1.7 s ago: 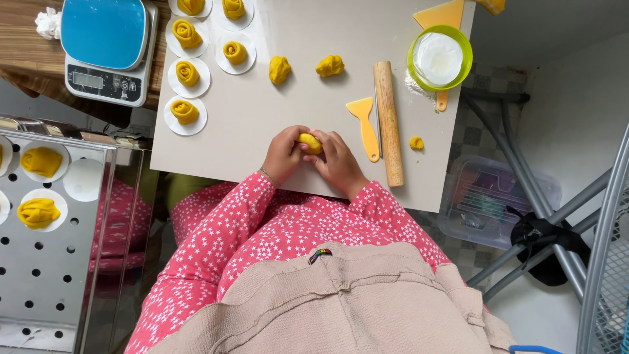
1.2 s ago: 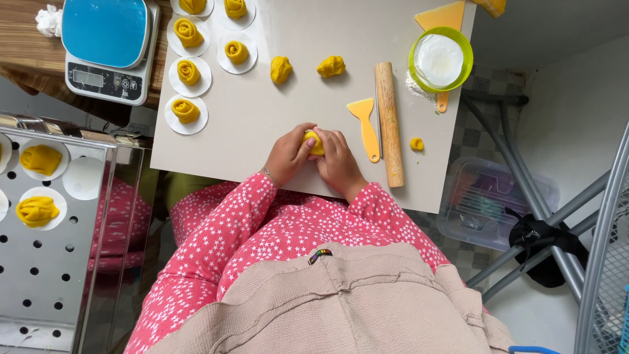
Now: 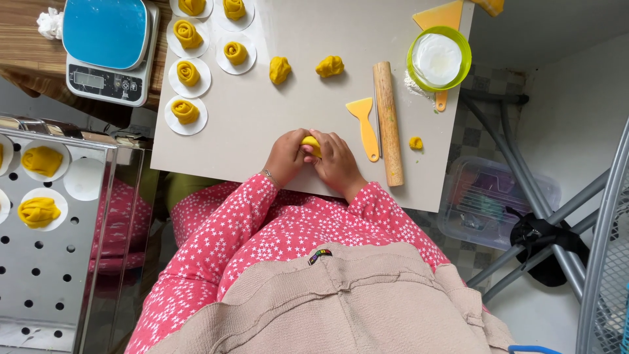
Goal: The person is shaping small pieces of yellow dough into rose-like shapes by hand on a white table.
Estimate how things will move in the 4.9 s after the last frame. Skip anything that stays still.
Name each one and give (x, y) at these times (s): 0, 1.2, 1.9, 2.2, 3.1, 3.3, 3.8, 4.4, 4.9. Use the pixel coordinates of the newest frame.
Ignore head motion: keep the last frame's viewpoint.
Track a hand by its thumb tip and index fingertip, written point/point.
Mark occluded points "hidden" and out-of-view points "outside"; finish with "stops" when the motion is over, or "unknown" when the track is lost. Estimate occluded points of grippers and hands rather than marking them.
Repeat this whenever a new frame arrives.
left hand: (311, 142)/(311, 138) (306, 139)/(309, 130) (319, 158)/(318, 137) (319, 149)/(319, 135) (313, 144)/(320, 128) (313, 145)/(317, 127) (313, 144)/(314, 132) (308, 137)/(313, 136) (320, 151)/(321, 122)
right hand: (304, 158)/(311, 133) (317, 152)/(310, 130) (309, 155)/(318, 125) (310, 150)/(319, 123) (309, 152)/(316, 119) (310, 153)/(316, 119) (317, 144)/(318, 135) (315, 144)/(319, 137) (320, 141)/(319, 129)

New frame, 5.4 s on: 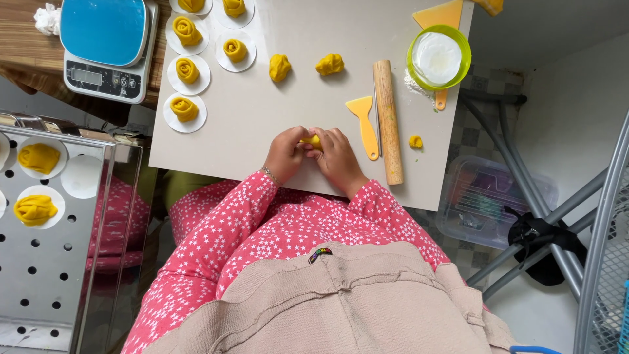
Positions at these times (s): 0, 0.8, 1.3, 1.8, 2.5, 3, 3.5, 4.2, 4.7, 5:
left hand: (303, 145)/(308, 140) (310, 141)/(315, 131) (320, 151)/(319, 127) (312, 145)/(310, 136) (305, 132)/(313, 125) (298, 127)/(307, 128) (309, 140)/(315, 126) (320, 157)/(319, 133) (314, 147)/(316, 125) (317, 146)/(318, 124)
right hand: (306, 152)/(312, 129) (314, 148)/(316, 130) (322, 140)/(317, 123) (311, 151)/(313, 126) (323, 142)/(317, 127) (318, 155)/(310, 128) (309, 158)/(314, 126) (309, 152)/(316, 126) (305, 153)/(313, 128) (313, 148)/(315, 127)

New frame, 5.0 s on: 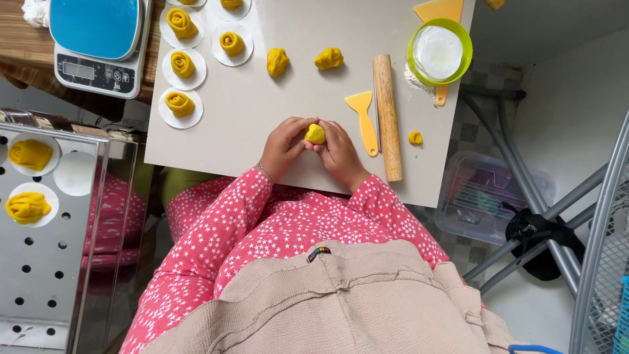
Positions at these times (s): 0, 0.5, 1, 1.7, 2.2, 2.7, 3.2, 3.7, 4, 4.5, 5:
yellow dough piece: (314, 134) (316, 137) (316, 140) (312, 134) (312, 135) (315, 137) (315, 136) (302, 132) (297, 136) (298, 135) (295, 142)
left hand: (315, 142)/(316, 119) (315, 142)/(311, 131) (311, 139)/(303, 143) (314, 137)/(311, 122) (311, 140)/(315, 117) (310, 139)/(318, 129) (312, 137)/(313, 134) (314, 131)/(303, 124) (313, 141)/(300, 133) (312, 137)/(312, 129) (312, 139)/(305, 146)
right hand: (312, 144)/(313, 122) (310, 145)/(314, 129) (314, 141)/(316, 143) (314, 142)/(310, 115) (309, 143)/(312, 115) (320, 138)/(315, 118) (321, 136)/(313, 131) (312, 136)/(312, 130) (326, 131)/(319, 121) (328, 131)/(321, 125) (328, 130)/(320, 128)

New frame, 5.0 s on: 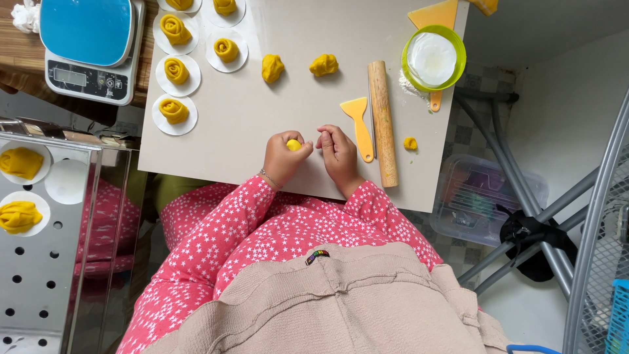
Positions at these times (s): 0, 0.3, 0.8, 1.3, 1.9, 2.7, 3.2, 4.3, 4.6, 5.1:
left hand: (310, 143)/(302, 150) (310, 149)/(303, 160) (320, 146)/(314, 147) (314, 156)/(306, 160) (311, 142)/(301, 165) (319, 148)/(316, 142) (313, 148)/(306, 164) (313, 148)/(304, 166) (307, 134)/(308, 155) (287, 123)/(298, 109)
right hand: (326, 134)/(317, 132) (326, 133)/(317, 132) (325, 134)/(317, 131) (325, 134)/(317, 131) (323, 133)/(316, 132) (324, 133)/(316, 131) (322, 134)/(315, 133) (322, 134)/(315, 133) (321, 134)/(314, 134) (310, 142)/(310, 128)

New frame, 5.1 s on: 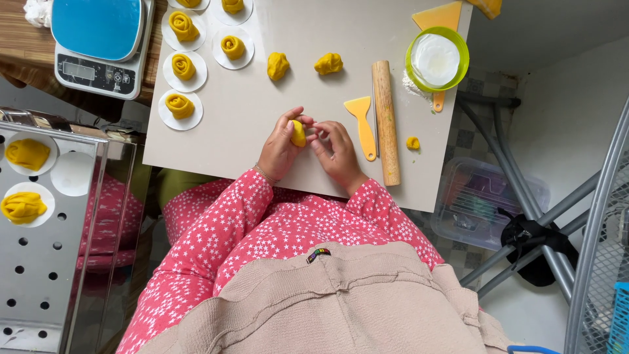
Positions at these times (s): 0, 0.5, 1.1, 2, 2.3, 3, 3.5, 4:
yellow dough piece: (297, 134) (306, 144) (326, 134) (310, 130) (311, 137) (315, 145) (322, 145) (319, 150)
left hand: (290, 121)/(301, 108) (304, 130)/(315, 121) (315, 139)/(323, 132) (312, 140)/(308, 114) (311, 139)/(314, 131) (306, 137)/(311, 152) (317, 144)/(320, 141) (329, 166)/(314, 151)
right hand: (312, 140)/(312, 127) (298, 158)/(301, 124) (321, 139)/(326, 123) (306, 146)/(312, 113) (302, 152)/(313, 114) (301, 155)/(308, 129) (320, 144)/(324, 155) (330, 134)/(329, 161)

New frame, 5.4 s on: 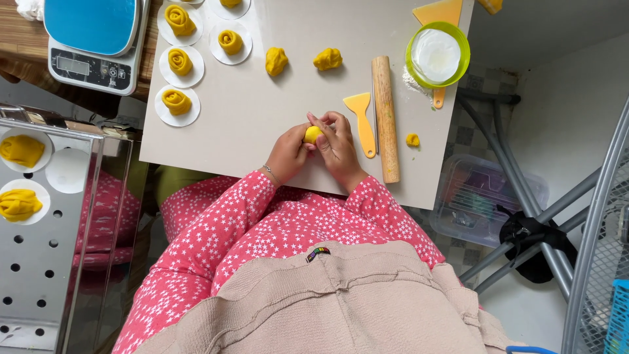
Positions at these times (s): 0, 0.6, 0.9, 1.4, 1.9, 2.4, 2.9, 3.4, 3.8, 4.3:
yellow dough piece: (313, 135) (313, 128) (316, 131) (328, 131) (317, 133) (313, 135) (309, 134) (319, 143) stops
left hand: (316, 145)/(314, 128) (316, 134)/(312, 148) (304, 132)/(314, 143) (303, 130)/(322, 137) (318, 141)/(318, 116) (310, 138)/(312, 123) (301, 128)/(310, 123) (316, 140)/(317, 141) (322, 145)/(317, 133) (321, 150)/(319, 129)
right hand: (321, 136)/(308, 115) (317, 144)/(315, 110) (306, 146)/(317, 110) (320, 137)/(328, 125) (316, 142)/(318, 125) (316, 139)/(314, 117) (311, 154)/(312, 121) (303, 156)/(309, 127) (309, 143)/(316, 123) (312, 144)/(316, 123)

